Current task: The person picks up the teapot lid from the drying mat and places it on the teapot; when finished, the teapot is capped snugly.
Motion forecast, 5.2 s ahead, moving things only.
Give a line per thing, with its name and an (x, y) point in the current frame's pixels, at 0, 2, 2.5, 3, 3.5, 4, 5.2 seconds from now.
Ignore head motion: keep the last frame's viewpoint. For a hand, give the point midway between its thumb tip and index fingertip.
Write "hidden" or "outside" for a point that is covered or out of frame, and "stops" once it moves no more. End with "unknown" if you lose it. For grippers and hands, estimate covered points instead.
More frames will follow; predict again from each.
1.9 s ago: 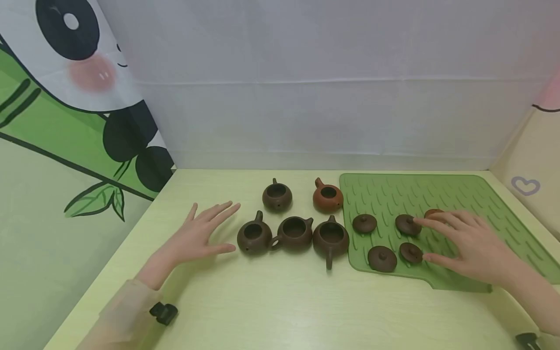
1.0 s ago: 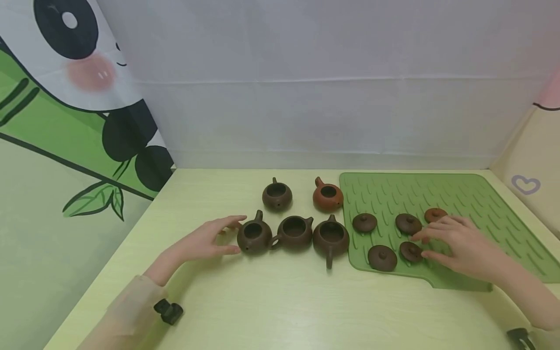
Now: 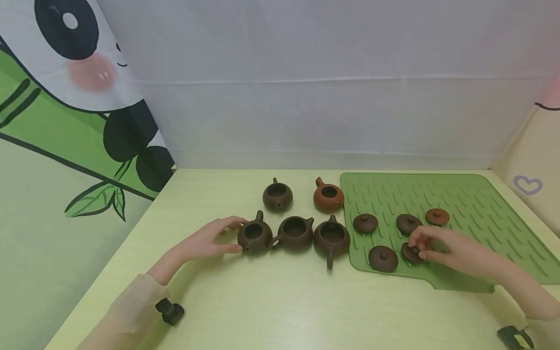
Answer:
small dark brown teapot lid: (412, 253) (331, 230) (304, 227) (279, 225) (262, 225) (253, 225) (252, 231)
right hand: (405, 252) (327, 230) (299, 228) (273, 224) (256, 223) (247, 223) (244, 228)

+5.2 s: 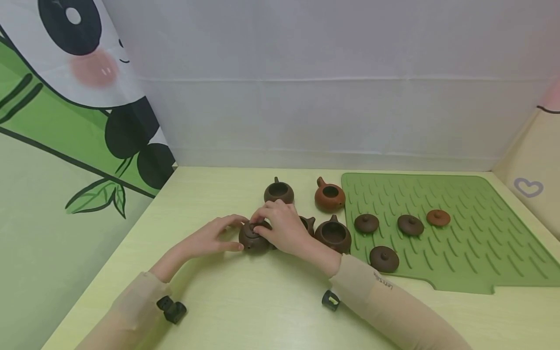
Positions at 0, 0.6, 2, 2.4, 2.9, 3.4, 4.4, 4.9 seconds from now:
left hand: (241, 234) (241, 234) (241, 232) (244, 231) (255, 225) (272, 224) (279, 227) (279, 227)
right hand: (245, 226) (246, 227) (258, 221) (272, 220) (294, 219) (316, 219) (349, 223) (362, 227)

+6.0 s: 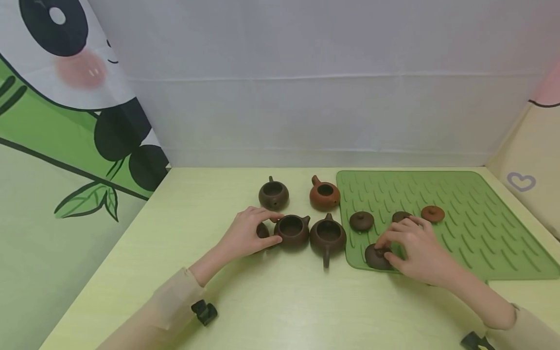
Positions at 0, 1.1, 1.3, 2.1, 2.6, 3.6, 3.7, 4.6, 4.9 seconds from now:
wide dark brown teapot lid: (379, 256) (379, 256) (378, 255) (358, 234) (336, 229) (297, 225) (295, 225) stops
right hand: (374, 253) (372, 252) (371, 251) (353, 234) (332, 228) (292, 223) (290, 222) (285, 222) (284, 222)

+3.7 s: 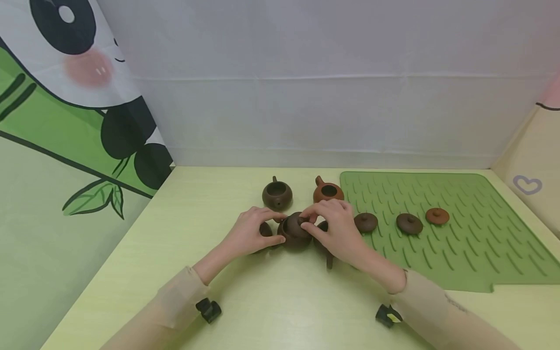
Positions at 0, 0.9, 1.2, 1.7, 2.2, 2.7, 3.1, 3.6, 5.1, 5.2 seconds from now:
left hand: (278, 227) (277, 228) (278, 228) (278, 228) (278, 228) (279, 227) (285, 222) (301, 223) (313, 233) (313, 233)
right hand: (294, 222) (289, 222) (288, 222) (288, 223) (287, 223) (291, 219) (301, 217) (319, 214) (354, 204) (355, 204)

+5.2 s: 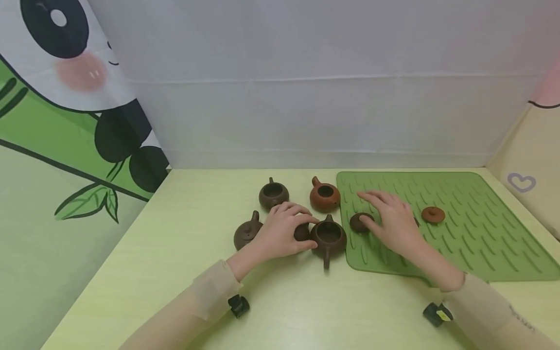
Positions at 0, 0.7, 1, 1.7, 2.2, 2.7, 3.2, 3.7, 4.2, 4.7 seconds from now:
dark brown teapot lid: (361, 223) (361, 223) (361, 222) (361, 217) (352, 211) (339, 216) (330, 222) (328, 229) stops
right hand: (351, 204) (352, 215) (354, 219) (354, 213) (346, 210) (335, 214) (325, 222) (321, 226) stops

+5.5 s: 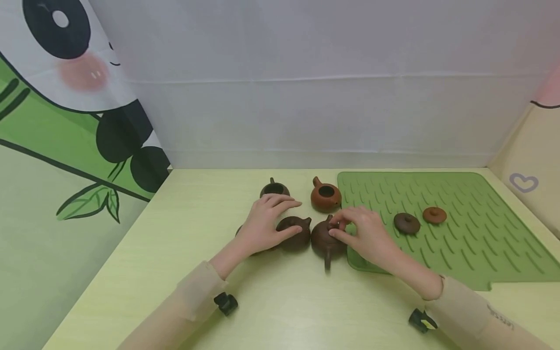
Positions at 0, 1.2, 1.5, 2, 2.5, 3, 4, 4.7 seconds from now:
left hand: (293, 216) (257, 196) (255, 195) (256, 193) (257, 192) stops
right hand: (321, 229) (321, 230) (321, 230) (322, 229) (321, 230) (322, 230) (326, 227) (346, 225)

